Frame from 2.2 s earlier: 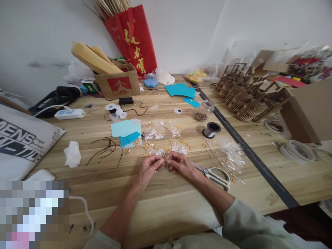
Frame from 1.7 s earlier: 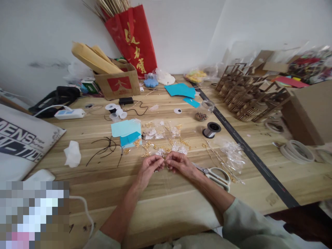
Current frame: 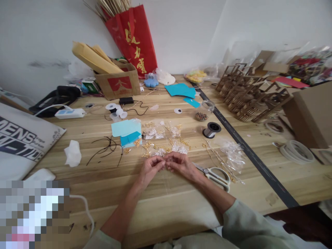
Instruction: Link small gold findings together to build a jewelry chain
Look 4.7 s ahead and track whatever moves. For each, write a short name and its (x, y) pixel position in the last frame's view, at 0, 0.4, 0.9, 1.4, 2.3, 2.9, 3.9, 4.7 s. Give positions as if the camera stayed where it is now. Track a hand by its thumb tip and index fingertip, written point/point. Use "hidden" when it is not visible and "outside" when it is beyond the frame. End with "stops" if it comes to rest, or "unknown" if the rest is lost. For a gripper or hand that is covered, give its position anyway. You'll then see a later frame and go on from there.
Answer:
right hand: (166, 164)/(163, 160) (166, 163)/(163, 163) (167, 163)/(164, 165) (171, 157)/(170, 160) (174, 158)/(171, 157) (174, 159)/(172, 161) (169, 163)/(167, 164) (168, 166)/(168, 167)

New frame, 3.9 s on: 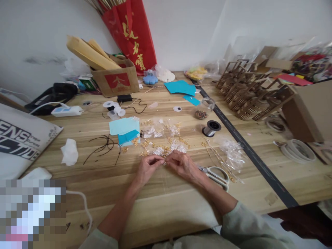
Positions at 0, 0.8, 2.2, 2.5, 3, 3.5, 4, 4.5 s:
small gold beaded chain piece: (165, 163) (164, 169) stops
left hand: (165, 162)/(165, 162) (165, 165)/(165, 169) stops
right hand: (167, 162)/(165, 164) (165, 165)/(166, 166) (164, 164)/(164, 165) (164, 163)/(164, 166) (175, 157)/(173, 150) (165, 165)/(160, 163) (164, 165)/(161, 161) (167, 161)/(164, 160)

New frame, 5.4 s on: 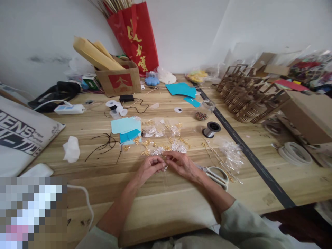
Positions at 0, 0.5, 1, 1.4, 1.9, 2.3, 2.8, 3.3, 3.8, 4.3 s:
right hand: (167, 162)/(162, 155) (166, 162)/(162, 156) (166, 162)/(165, 164) (166, 161)/(166, 163) (166, 161)/(167, 163) (166, 162)/(166, 164) (166, 162)/(166, 164) (168, 162)/(167, 161) (172, 159)/(169, 162) (169, 164)/(165, 164)

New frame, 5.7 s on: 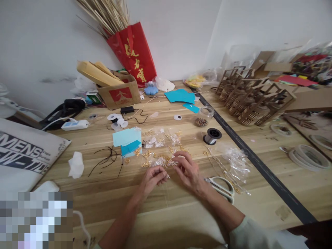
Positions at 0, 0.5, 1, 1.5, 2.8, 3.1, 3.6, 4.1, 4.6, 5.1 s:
left hand: (169, 172)/(166, 178) (171, 172)/(167, 177) (173, 172)/(167, 176) (170, 169)/(169, 176) (170, 173)/(168, 176) (170, 174)/(167, 176) (168, 176)/(170, 177) (168, 175)/(172, 177) (168, 175)/(172, 175) (164, 172)/(165, 176)
right hand: (175, 167)/(171, 162) (170, 172)/(168, 174) (170, 171)/(170, 174) (168, 170)/(169, 174) (168, 176)/(168, 179) (168, 177)/(168, 179) (170, 172)/(168, 173) (168, 175)/(168, 174) (169, 174)/(170, 175) (173, 172)/(174, 174)

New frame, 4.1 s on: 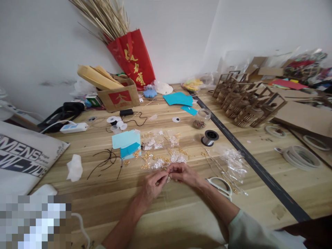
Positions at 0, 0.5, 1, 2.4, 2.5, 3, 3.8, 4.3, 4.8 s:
small gold beaded chain piece: (169, 179) (168, 179) (167, 174) stops
left hand: (167, 177)/(171, 178) (167, 177)/(171, 177) (163, 173)/(164, 177) (165, 171)/(163, 173) stops

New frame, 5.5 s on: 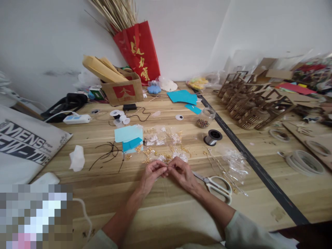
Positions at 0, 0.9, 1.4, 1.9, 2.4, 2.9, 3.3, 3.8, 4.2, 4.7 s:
left hand: (168, 169)/(166, 169) (166, 170)/(170, 172) (166, 169)/(167, 172) (168, 170)/(169, 172) (169, 172)/(167, 172) (170, 174)/(172, 176) (169, 172)/(169, 176) (168, 169)/(168, 171) (169, 171)/(169, 174) (168, 169)/(167, 174)

